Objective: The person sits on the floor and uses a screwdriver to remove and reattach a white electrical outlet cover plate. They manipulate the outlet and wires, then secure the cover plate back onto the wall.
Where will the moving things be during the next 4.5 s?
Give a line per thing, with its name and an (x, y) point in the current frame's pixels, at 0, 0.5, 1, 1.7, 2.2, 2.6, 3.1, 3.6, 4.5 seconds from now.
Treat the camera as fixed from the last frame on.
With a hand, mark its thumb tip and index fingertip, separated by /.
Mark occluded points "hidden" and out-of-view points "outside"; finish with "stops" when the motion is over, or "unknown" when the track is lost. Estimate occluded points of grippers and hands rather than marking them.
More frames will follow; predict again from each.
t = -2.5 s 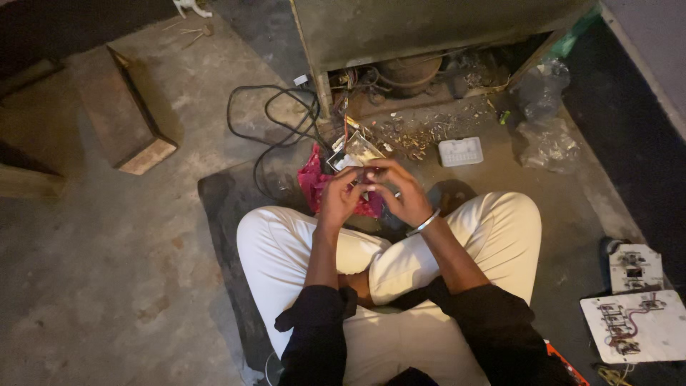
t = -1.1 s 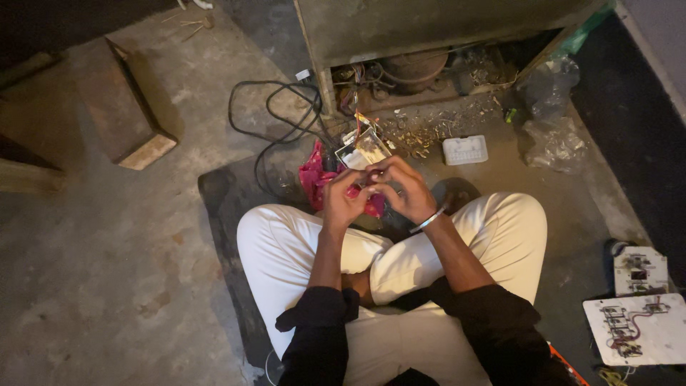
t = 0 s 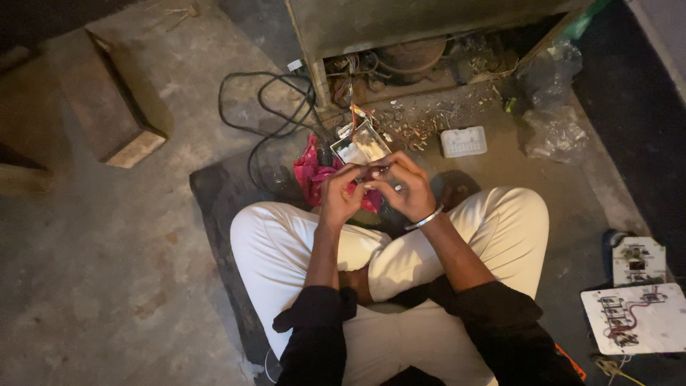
left hand: (360, 183)/(367, 166) (363, 184)/(366, 171) (364, 181)/(363, 167) (361, 182)/(366, 171) (351, 186)/(353, 173) (360, 196)/(359, 184) (357, 196)/(360, 182) (358, 197)/(361, 180) (356, 181)/(356, 171)
right hand: (371, 185)/(381, 175) (371, 185)/(377, 175) (378, 184)/(372, 177) (375, 182)/(373, 172) (392, 173)/(398, 159) (373, 186)/(372, 166) (424, 151)/(432, 136) (408, 194)/(398, 193) (401, 183)/(402, 153)

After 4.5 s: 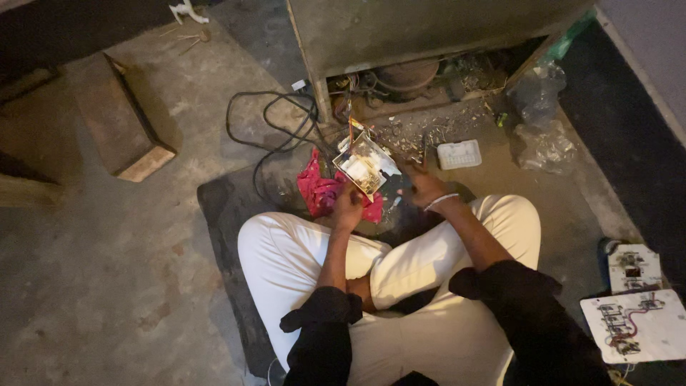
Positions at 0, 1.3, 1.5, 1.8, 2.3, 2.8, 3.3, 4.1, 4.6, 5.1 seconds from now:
left hand: (358, 192)/(357, 182) (338, 179)/(340, 177) (343, 179)/(342, 176) (345, 174)/(344, 181) (348, 179)/(345, 178) (364, 179)/(349, 180) (368, 180)/(353, 175) (332, 166)/(351, 171) (344, 172)/(349, 172) (372, 176)/(359, 171)
right hand: (401, 194)/(402, 165) (388, 182)/(388, 156) (389, 181)/(388, 163) (390, 175)/(389, 162) (386, 180)/(392, 162) (372, 201)/(401, 153) (378, 193)/(398, 144) (397, 186)/(406, 138) (403, 161)/(420, 139) (385, 172)/(382, 166)

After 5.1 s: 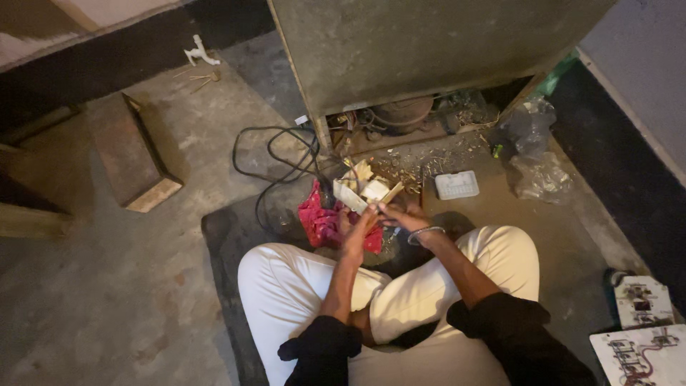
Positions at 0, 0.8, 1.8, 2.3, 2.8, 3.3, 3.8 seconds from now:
white plastic electrical box with wires: (367, 190) (381, 189) (399, 172) (401, 168) (400, 169) (402, 169) (400, 176)
left hand: (372, 210)/(359, 205) (390, 208)/(355, 189) (410, 219)/(375, 187) (396, 214)/(384, 191) (361, 194)/(355, 178) (360, 194)/(358, 165) (353, 207)/(347, 173)
right hand: (384, 207)/(381, 201) (392, 200)/(387, 202) (390, 191)/(425, 162) (392, 186)/(423, 154) (395, 190)/(421, 154) (394, 189)/(422, 154) (390, 207)/(399, 155)

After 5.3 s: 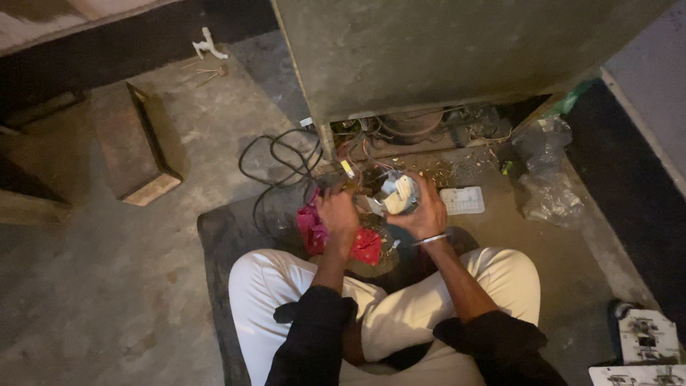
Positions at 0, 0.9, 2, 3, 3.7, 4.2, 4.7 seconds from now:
white plastic electrical box with wires: (398, 194) (391, 198) (392, 186) (392, 151) (367, 124) stops
left hand: (347, 199)/(355, 185) (359, 190)/(353, 163) (369, 204)/(361, 185) (355, 150)/(347, 133) (339, 147)/(331, 133) (354, 144)/(359, 106) (359, 143)/(349, 112)
right hand: (387, 214)/(410, 172) (381, 222)/(403, 176) (383, 211)/(415, 175) (376, 191)/(421, 166) (344, 143)/(392, 122) (357, 139)/(388, 113) (369, 136)/(385, 110)

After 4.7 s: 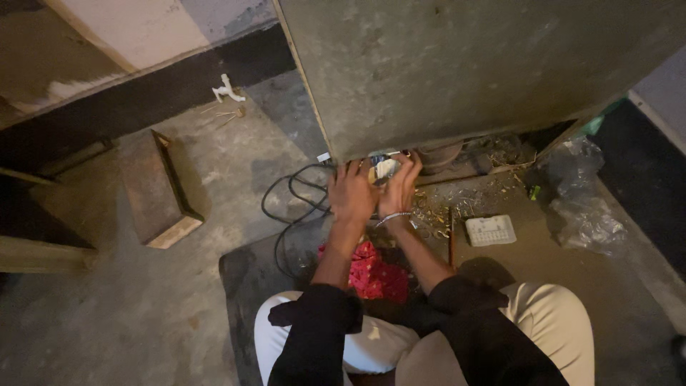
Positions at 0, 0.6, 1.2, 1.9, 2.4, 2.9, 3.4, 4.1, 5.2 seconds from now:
small dark screwdriver: (451, 221) (451, 221) (451, 221) (451, 221) (451, 221) (451, 221) (451, 221) (447, 231) (450, 237)
left hand: (377, 190)/(365, 160) (379, 173)/(316, 147) (378, 163)/(315, 146) (340, 157)/(318, 150) (379, 164)/(327, 155) stops
right hand: (386, 180)/(402, 155) (377, 171)/(402, 150) (399, 158)/(398, 156) (389, 223)/(393, 208) (434, 261)/(430, 257) (451, 267)/(449, 259) (438, 294)/(437, 285) (431, 264)/(433, 255) (430, 228)/(428, 222)

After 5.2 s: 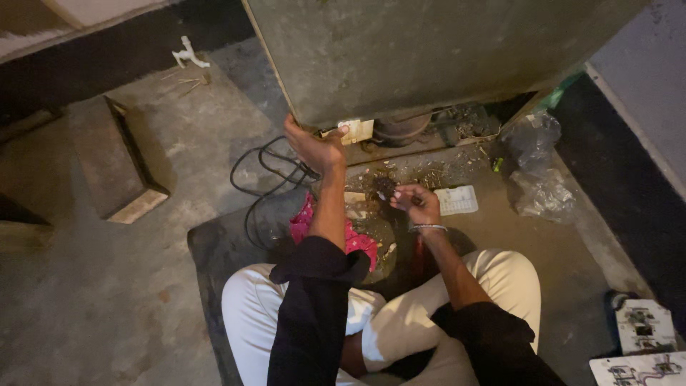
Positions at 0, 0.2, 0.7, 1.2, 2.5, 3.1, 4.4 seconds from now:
left hand: (347, 129)/(292, 116) (347, 129)/(294, 115) (350, 126)/(295, 116) (348, 128)/(297, 114) (347, 151)/(332, 130) (348, 147)/(332, 125) (340, 131)/(336, 119)
right hand: (400, 196)/(399, 190) (401, 196)/(400, 189) (391, 189)/(393, 183) (360, 130)/(363, 124) (355, 130)/(366, 123) (361, 133)/(360, 124) (359, 123)/(363, 115)

